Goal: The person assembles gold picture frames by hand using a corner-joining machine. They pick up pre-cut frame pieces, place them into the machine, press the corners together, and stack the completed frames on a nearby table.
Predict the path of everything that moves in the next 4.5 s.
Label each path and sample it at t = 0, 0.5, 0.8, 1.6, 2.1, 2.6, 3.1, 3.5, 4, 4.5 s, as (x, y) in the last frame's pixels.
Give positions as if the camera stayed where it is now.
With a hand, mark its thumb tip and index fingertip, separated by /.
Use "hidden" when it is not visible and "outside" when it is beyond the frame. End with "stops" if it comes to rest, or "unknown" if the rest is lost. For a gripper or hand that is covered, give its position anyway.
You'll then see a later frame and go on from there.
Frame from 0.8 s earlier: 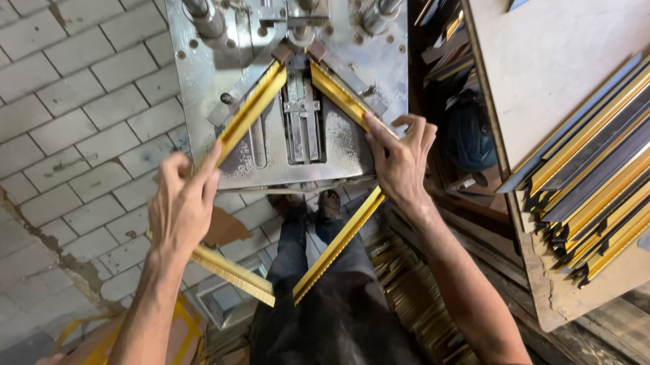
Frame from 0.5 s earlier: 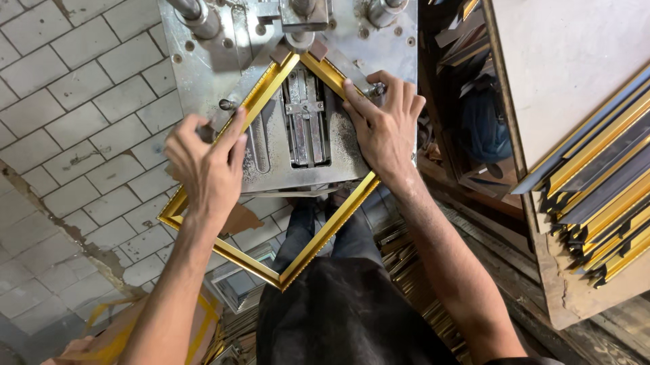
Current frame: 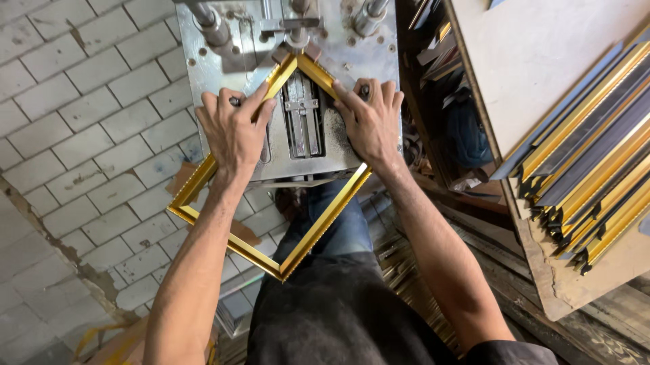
gold picture frame: (285, 170) (287, 175) (287, 170) (294, 182) (278, 184) (287, 173) (287, 170) (285, 171) (276, 173) (434, 121)
left hand: (274, 105)/(262, 86) (275, 113)/(267, 96) (272, 121)/(254, 103) (213, 146)/(210, 142) (305, 95)/(287, 93) (276, 115)/(268, 93) (275, 108)/(264, 91) (275, 105)/(270, 91) (254, 133)/(222, 91) (336, 111)/(316, 67)
right hand: (336, 103)/(336, 82) (341, 106)/(334, 85) (342, 102)/(337, 80) (320, 229)/(323, 227) (349, 147)/(350, 125) (341, 113)/(340, 91) (339, 107)/(339, 89) (344, 103)/(337, 83) (344, 118)/(337, 94) (461, 182)/(460, 173)

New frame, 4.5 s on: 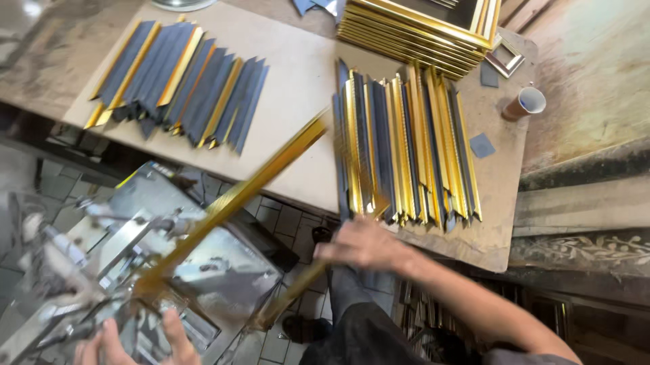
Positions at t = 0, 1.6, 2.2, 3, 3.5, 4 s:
gold picture frame: (269, 233) (418, 40) hidden hidden hidden hidden
small strip of metal V-nails: hidden hidden hidden hidden (196, 266) (199, 321)
left hand: (170, 319)/(117, 323) (317, 25)/(312, 21) (256, 241)/(251, 234) outside outside (203, 331)/(178, 321)
right hand: (330, 247)/(318, 247) (506, 59)/(478, 75) (378, 142)/(369, 146) (145, 243)/(148, 235) (188, 277)/(192, 266) (204, 321)/(200, 312)

